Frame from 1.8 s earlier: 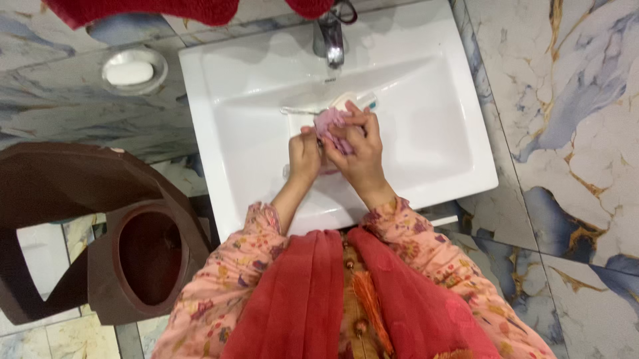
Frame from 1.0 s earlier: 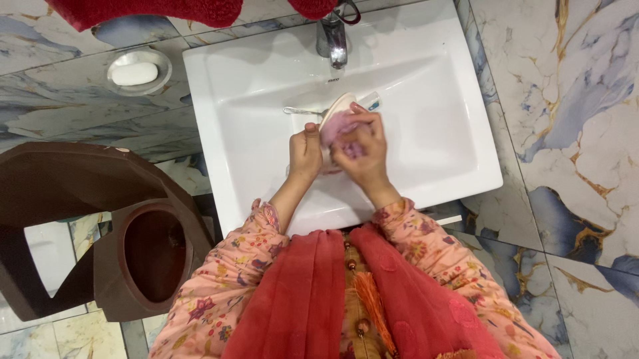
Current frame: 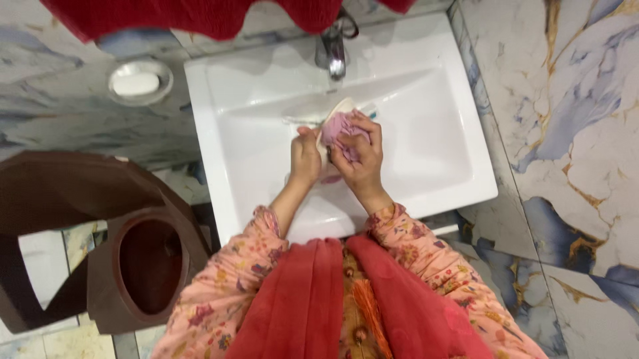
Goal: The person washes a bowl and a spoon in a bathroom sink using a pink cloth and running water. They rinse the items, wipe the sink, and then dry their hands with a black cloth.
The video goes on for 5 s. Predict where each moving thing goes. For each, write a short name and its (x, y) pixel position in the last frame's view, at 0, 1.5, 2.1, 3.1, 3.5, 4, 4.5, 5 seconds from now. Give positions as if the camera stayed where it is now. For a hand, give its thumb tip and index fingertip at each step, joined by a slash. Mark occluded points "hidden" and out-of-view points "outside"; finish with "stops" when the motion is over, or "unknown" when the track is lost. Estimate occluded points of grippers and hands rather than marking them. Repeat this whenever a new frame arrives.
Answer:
cream floral bowl: (333, 135) (329, 121) (335, 139) (339, 137) (330, 141) (336, 138) (355, 145) (347, 126)
pink cloth: (342, 133) (360, 147) (373, 119) (370, 112) (351, 113) (382, 134) (395, 113) (357, 139)
left hand: (303, 126)/(334, 130) (280, 119)/(305, 103) (311, 110)/(316, 111) (304, 118)/(309, 149) (298, 119)/(304, 146) (291, 122)/(305, 137) (329, 118)/(327, 147) (313, 122)/(343, 130)
right hand: (334, 146)/(342, 141) (356, 152)/(363, 148) (362, 125)/(365, 104) (362, 117)/(367, 117) (341, 123)/(351, 121) (376, 119)/(387, 127) (382, 114)/(396, 115) (337, 157)/(338, 154)

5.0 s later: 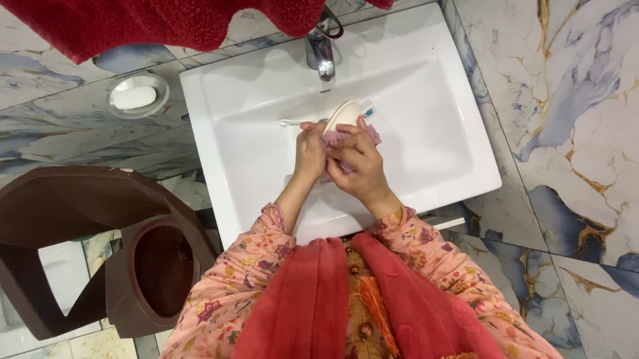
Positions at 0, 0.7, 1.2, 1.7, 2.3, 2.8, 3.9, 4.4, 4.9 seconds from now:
cream floral bowl: (341, 125) (342, 144) (340, 140) (333, 141) (356, 147) (335, 159) (340, 141) (340, 142) (334, 131)
pink cloth: (349, 138) (363, 117) (364, 119) (348, 119) (363, 104) (354, 133) (315, 151) (311, 146) (318, 156)
left hand: (306, 124)/(339, 129) (318, 121)/(337, 130) (301, 129)/(335, 145) (305, 132)/(337, 131) (295, 120)/(329, 146) (316, 145)/(324, 125) (306, 128)/(316, 121) (305, 132)/(313, 123) (303, 127)/(308, 115)
right hand: (331, 157)/(331, 154) (352, 124)/(359, 124) (351, 119)/(357, 123) (336, 124)/(342, 122) (380, 108)/(372, 105) (375, 121)/(371, 121) (317, 156)/(314, 157) (316, 153)/(314, 151) (325, 164)/(321, 157)

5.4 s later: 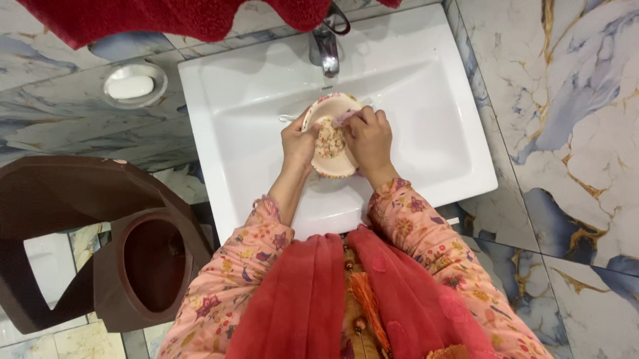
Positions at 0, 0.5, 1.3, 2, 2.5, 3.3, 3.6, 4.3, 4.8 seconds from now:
cream floral bowl: (333, 136) (314, 135) (333, 133) (316, 115) (337, 125) (355, 113) (351, 115) (323, 132) (320, 138)
pink cloth: (346, 119) (348, 115) (348, 115) (348, 115) (348, 115) (348, 115) (348, 115) (348, 115) (359, 128)
left hand: (319, 125)/(316, 108) (292, 123)/(294, 118) (309, 118)/(315, 119) (286, 118)/(307, 112) (304, 126)/(304, 113) (329, 127)/(331, 116) (323, 121)/(328, 118) (298, 106)/(305, 117) (300, 119)/(304, 130)
right hand: (345, 128)/(346, 124) (367, 112)/(383, 85) (343, 57)/(366, 27) (333, 101)/(329, 92) (382, 107)/(371, 101) (390, 121)/(373, 112) (385, 123)/(372, 115) (366, 124)/(366, 126) (394, 154)/(392, 138)

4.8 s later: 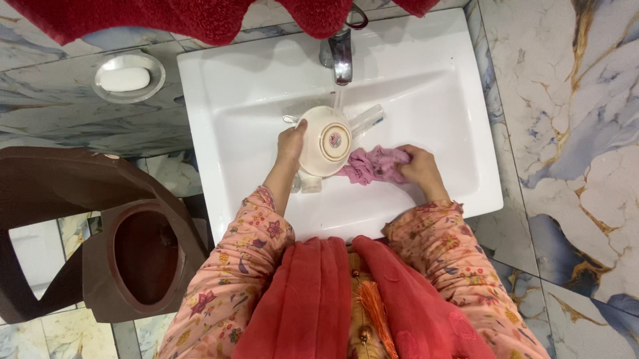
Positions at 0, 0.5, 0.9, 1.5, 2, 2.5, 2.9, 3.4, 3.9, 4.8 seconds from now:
pink cloth: (376, 166) (402, 179) (344, 212) (341, 298) (363, 270) (372, 235) (379, 220) (389, 198) (370, 207) (404, 195)
left hand: (304, 120)/(307, 132) (302, 125)/(309, 131) (290, 129)/(300, 138) (298, 137)/(308, 142) (305, 133)/(316, 146) (305, 132)/(317, 146) (307, 128)/(309, 152) (309, 133)/(315, 151) (292, 120)/(294, 145) (307, 124)/(315, 138)
right hand: (399, 165)/(397, 147) (416, 136)/(398, 135) (360, 160)/(355, 144) (345, 147)/(350, 140) (344, 150)/(349, 143) (342, 152)/(345, 147) (341, 148)/(343, 143) (352, 137)/(354, 138) (339, 160)/(341, 154) (353, 136)/(355, 131)

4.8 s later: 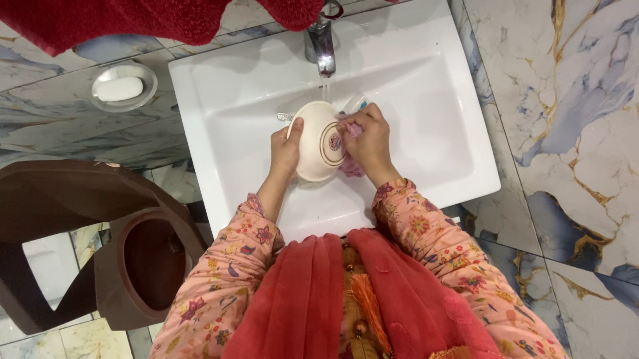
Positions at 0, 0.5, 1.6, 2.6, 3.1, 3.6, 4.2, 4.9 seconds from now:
cream floral bowl: (318, 141) (316, 129) (329, 114) (259, 152) (263, 130) (258, 65) stops
pink cloth: (352, 150) (342, 145) (352, 130) (344, 147) (344, 147) (344, 147) (344, 147) (355, 154)
metal spoon: (285, 117) (285, 117) (285, 117) (285, 117) (307, 121) (323, 102) (323, 112) (356, 153)
left hand: (298, 120)/(308, 133) (292, 110)/(303, 120) (293, 98)/(305, 101) (267, 152)/(262, 149) (279, 149)/(271, 143) (280, 96)/(280, 84) (327, 131)/(330, 141) (358, 160)/(357, 165)
right hand: (343, 126)/(345, 122) (338, 151)/(334, 147) (390, 131)/(391, 128) (335, 128)/(330, 117) (330, 116)/(327, 112) (340, 94)/(334, 96) (341, 100)/(336, 105) (359, 142)/(357, 136)

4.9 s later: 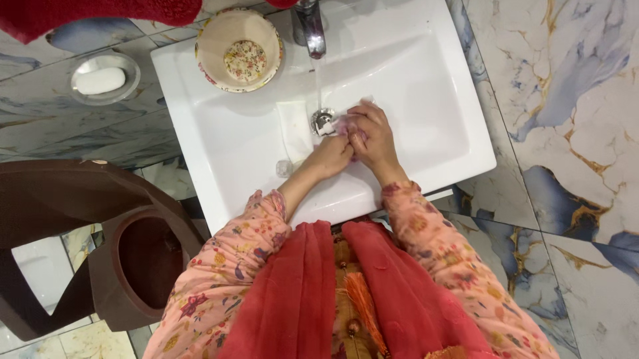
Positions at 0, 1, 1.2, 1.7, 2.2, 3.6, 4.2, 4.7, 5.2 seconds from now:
pink cloth: (349, 126) (363, 129) (370, 131) (364, 140) (363, 121) (348, 126) (338, 149) (348, 156) (361, 149)
metal spoon: (349, 135) (358, 123) (357, 123) (348, 144) hidden (359, 99) (334, 115) (334, 110) (329, 107)
left hand: (351, 146)/(350, 151) (349, 144)/(351, 153) (344, 143)/(350, 156) (344, 152)/(347, 146) (349, 139)/(351, 140) (337, 141)/(337, 150) (336, 99)/(342, 103) (316, 81)/(319, 75) (321, 74)/(333, 83)
right hand: (352, 125)/(350, 120) (356, 133)/(364, 103) (357, 131)/(362, 110) (360, 142)/(355, 115) (356, 118)/(356, 109) (357, 101)/(349, 104) (333, 135)/(331, 135) (351, 153)/(355, 151) (339, 110)/(345, 93)

